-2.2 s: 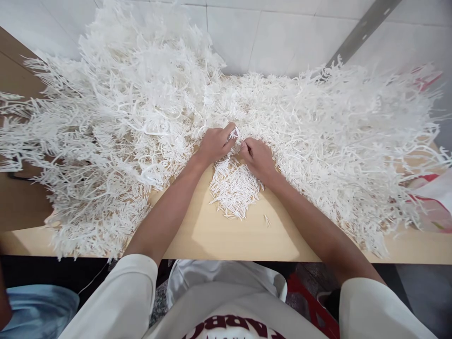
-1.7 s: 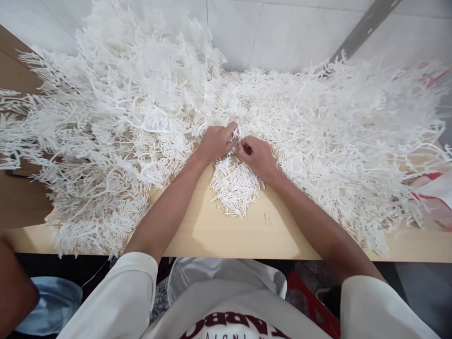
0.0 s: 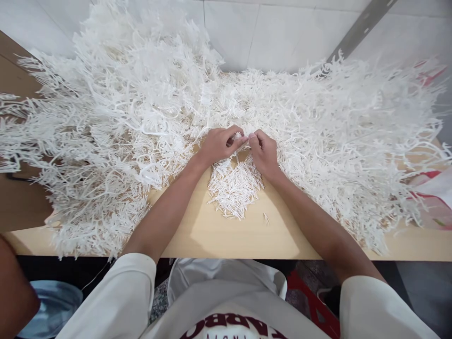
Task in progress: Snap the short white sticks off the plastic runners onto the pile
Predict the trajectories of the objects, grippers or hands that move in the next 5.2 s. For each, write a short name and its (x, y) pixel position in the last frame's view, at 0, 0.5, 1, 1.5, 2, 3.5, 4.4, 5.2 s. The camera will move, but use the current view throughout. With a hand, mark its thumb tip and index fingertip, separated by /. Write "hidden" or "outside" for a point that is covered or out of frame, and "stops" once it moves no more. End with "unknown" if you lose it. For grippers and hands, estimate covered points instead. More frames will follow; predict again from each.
small white plastic runner sprig: (243, 137) (234, 130) (239, 136) (242, 133) (241, 135) (240, 135) (242, 133) (245, 132)
left hand: (248, 139)/(242, 138) (240, 126)/(232, 131) (241, 137)/(240, 133) (247, 135)/(241, 140) (245, 136)/(243, 141) (244, 135)/(238, 141) (248, 133)/(240, 136) (253, 131)/(245, 134)
right hand: (250, 131)/(252, 146) (244, 143)/(253, 153) (243, 133)/(242, 131) (251, 133)/(249, 134) (249, 134)/(248, 138) (244, 133)/(246, 132) (252, 129)/(251, 140) (259, 127)/(260, 142)

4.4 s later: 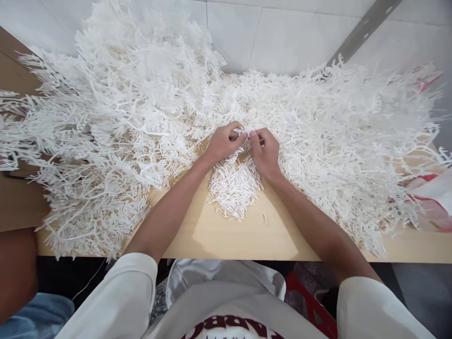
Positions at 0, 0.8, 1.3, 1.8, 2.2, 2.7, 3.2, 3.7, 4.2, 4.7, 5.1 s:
small white plastic runner sprig: (243, 134) (245, 133) (245, 131) (241, 130) (244, 133) (245, 139) (225, 123) (244, 136) stops
left hand: (248, 134)/(241, 136) (254, 132)/(246, 135) (247, 124)/(239, 134) (246, 129)/(242, 134) (245, 133)/(246, 135) (245, 138)/(239, 145) (234, 118)/(229, 131) (244, 138)/(243, 136) (246, 140)/(242, 144) (244, 135)/(238, 140) (244, 139)/(238, 141)
right hand: (253, 130)/(252, 141) (260, 129)/(260, 143) (259, 139)/(261, 152) (246, 134)/(244, 123) (247, 131)/(246, 132) (250, 139)/(255, 144) (247, 156)/(249, 161) (246, 138)/(245, 137) (250, 140)/(253, 143) (257, 136)/(252, 130) (249, 135)/(253, 144)

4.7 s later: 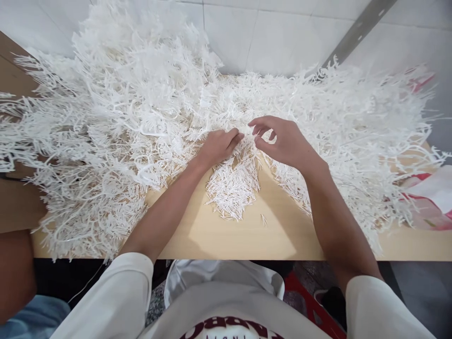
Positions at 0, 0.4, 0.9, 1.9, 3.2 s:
small white plastic runner sprig: (242, 137) (243, 139) (234, 129) hidden (235, 139)
left hand: (242, 136)/(235, 141) (242, 140)/(235, 142) (237, 126)/(235, 135) unknown
right hand: (254, 137)/(249, 131) (246, 136)/(250, 145) (252, 134)/(252, 134) (238, 138)/(243, 139) (242, 137)/(241, 134)

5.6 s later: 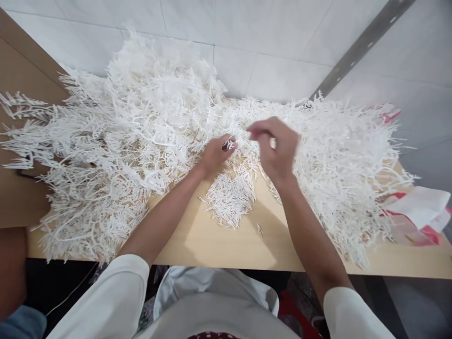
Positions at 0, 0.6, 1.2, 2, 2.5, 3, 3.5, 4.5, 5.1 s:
small white plastic runner sprig: (230, 145) (232, 146) (234, 153) (233, 148) (237, 153) (238, 151) (233, 150) (235, 151) (230, 146)
left hand: (236, 145)/(233, 145) (234, 148)/(234, 145) (233, 155)/(235, 155) (235, 148)/(236, 145) (231, 153)/(235, 154) (229, 152)/(237, 152) (231, 149)/(235, 149) (234, 147)/(238, 149) (237, 141)/(232, 144)
right hand: (253, 132)/(240, 128) (238, 145)/(235, 146) (241, 153)/(244, 156) (244, 148)/(242, 138) (246, 151)/(248, 154) (247, 143)/(246, 148) (264, 130)/(265, 139) (246, 138)/(247, 146) (242, 140)/(240, 141)

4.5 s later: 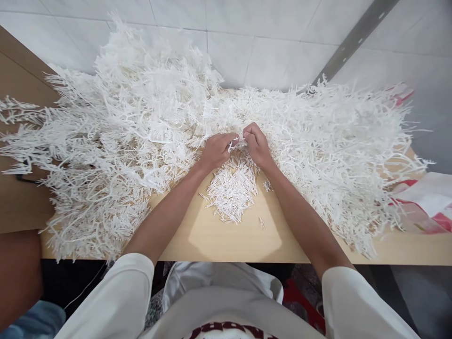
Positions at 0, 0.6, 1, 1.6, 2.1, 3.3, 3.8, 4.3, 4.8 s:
small white plastic runner sprig: (234, 144) (229, 139) (231, 141) (233, 144) (234, 144) (233, 141) (224, 135) (232, 136) (233, 132)
left hand: (233, 140)/(237, 142) (235, 134)/(231, 137) (234, 135)/(230, 138) (235, 140)/(230, 142) (235, 140)/(236, 136) (233, 135)/(233, 129) (232, 133)/(226, 121) (225, 141)/(236, 134) (239, 138)/(234, 128)
right hand: (245, 129)/(246, 138) (241, 132)/(239, 133) (240, 135)/(238, 133) (241, 140)/(242, 144) (241, 137)/(236, 135) (242, 139)/(237, 135) (239, 141)/(238, 141) (249, 124)/(247, 124) (240, 130)/(235, 129)

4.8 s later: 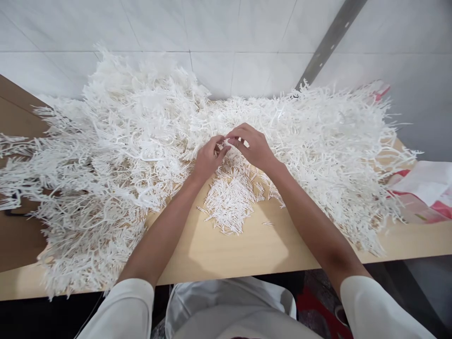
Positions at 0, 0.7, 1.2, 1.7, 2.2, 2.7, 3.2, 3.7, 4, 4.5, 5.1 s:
small white plastic runner sprig: (224, 143) (225, 145) (228, 150) (226, 148) (226, 147) (227, 151) (224, 146) (228, 151) (226, 149) (219, 146) (223, 151)
left hand: (230, 148)/(225, 139) (226, 146)/(225, 142) (225, 151)/(225, 152) (226, 149)/(226, 147) (224, 149)/(225, 148) (225, 151)/(223, 153) (223, 147)/(224, 146) (226, 149)/(225, 150) (222, 146)/(222, 146) (222, 144)/(220, 146) (226, 148)/(225, 149)
right hand: (230, 141)/(225, 140) (229, 145)/(226, 140) (232, 148)/(235, 151) (231, 144)/(226, 143) (229, 144)/(227, 145) (229, 148)/(235, 154) (227, 148)/(223, 145) (232, 152)/(235, 157) (236, 154)/(233, 155) (232, 154)/(237, 162) (231, 155)/(237, 161)

